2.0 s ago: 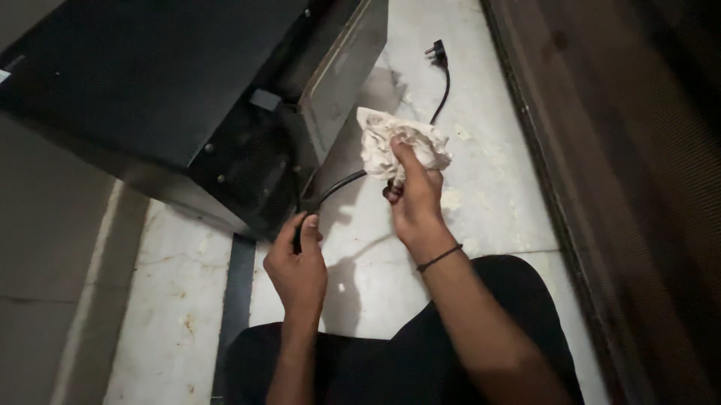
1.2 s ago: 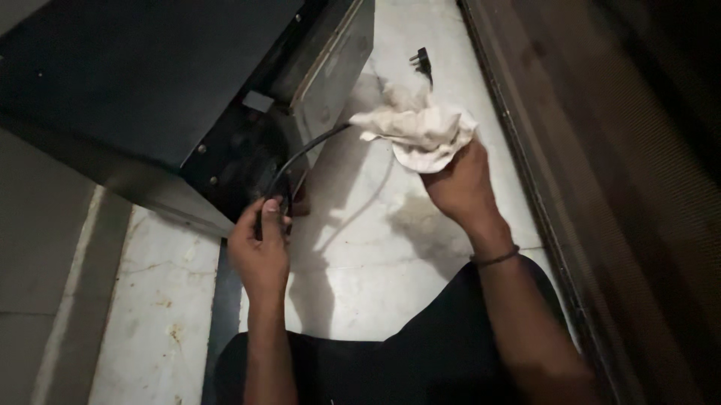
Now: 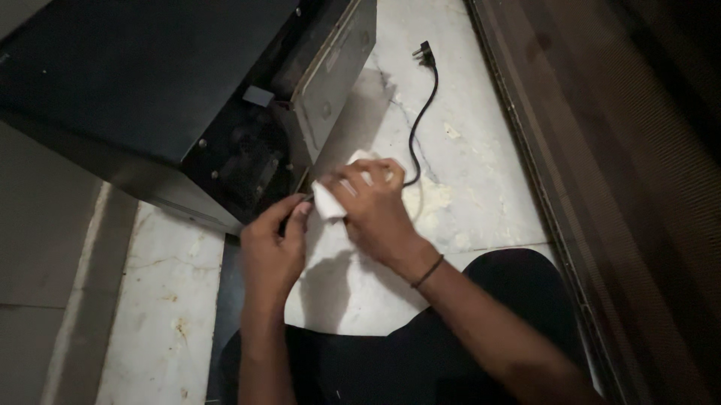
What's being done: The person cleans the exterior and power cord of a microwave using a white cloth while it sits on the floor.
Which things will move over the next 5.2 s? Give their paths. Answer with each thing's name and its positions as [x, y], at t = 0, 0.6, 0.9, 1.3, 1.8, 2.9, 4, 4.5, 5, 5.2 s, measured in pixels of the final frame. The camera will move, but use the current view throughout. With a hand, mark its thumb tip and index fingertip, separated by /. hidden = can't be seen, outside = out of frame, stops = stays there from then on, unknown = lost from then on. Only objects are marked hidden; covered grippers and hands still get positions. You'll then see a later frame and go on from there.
white cloth: [338, 194] [358, 185] [333, 200] [387, 167] [348, 197] [386, 176] [339, 204] [393, 171] [374, 185] [340, 212]
black power cord with plug: [408, 182] [334, 177] [314, 198] [351, 165] [330, 199] [348, 182] [315, 198] [336, 179] [349, 194] [322, 206]
left hand: [302, 207]/[299, 195] [299, 202]/[295, 193] [306, 208]/[305, 196] [285, 205]/[288, 198] [328, 206]/[326, 198] [297, 206]/[302, 200] [298, 208]/[301, 202] [268, 210]/[273, 200] [336, 209]/[342, 209] [321, 208]/[323, 196]
right hand: [340, 210]/[324, 183] [370, 193]/[349, 162] [346, 203]/[322, 181] [393, 176]/[376, 152] [363, 200]/[336, 182] [394, 186]/[373, 163] [359, 214]/[330, 190] [396, 178]/[382, 159] [379, 191]/[361, 167] [357, 215]/[331, 196]

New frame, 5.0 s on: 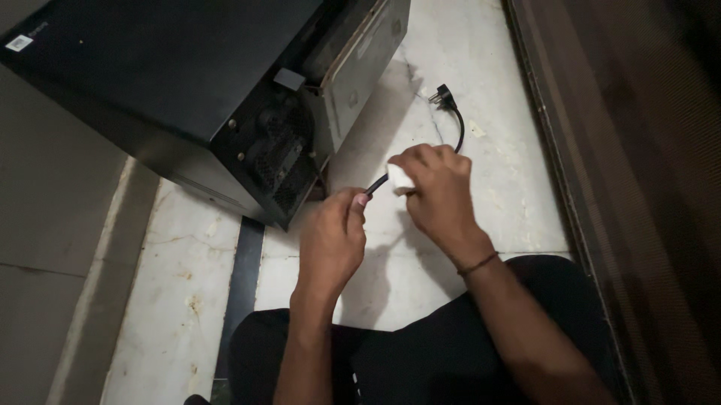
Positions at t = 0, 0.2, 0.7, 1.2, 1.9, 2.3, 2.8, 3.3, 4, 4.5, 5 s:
white cloth: [400, 178] [364, 203] [399, 177] [400, 178] [405, 177] [409, 173] [370, 199] [384, 184] [382, 190] [401, 185] [393, 195]
black power cord with plug: [374, 186] [346, 195] [360, 183] [365, 189] [361, 187] [349, 189] [350, 194] [335, 184] [329, 184] [320, 185] [345, 195]
left hand: [362, 199]/[365, 200] [347, 198]/[348, 186] [338, 196]/[349, 201] [343, 200]/[354, 207] [335, 202]/[349, 208] [329, 192]/[332, 188] [352, 201]/[355, 183] [323, 194]/[325, 182] [321, 191]/[322, 182] [300, 199]/[304, 191] [339, 203]/[332, 188]
right hand: [404, 184]/[389, 160] [380, 207]/[356, 187] [409, 187]/[389, 161] [408, 187]/[389, 166] [413, 185]/[395, 164] [418, 178]/[402, 165] [381, 209]/[361, 180] [391, 191]/[374, 166] [375, 202]/[374, 170] [393, 184]/[392, 170] [406, 195]/[389, 183]

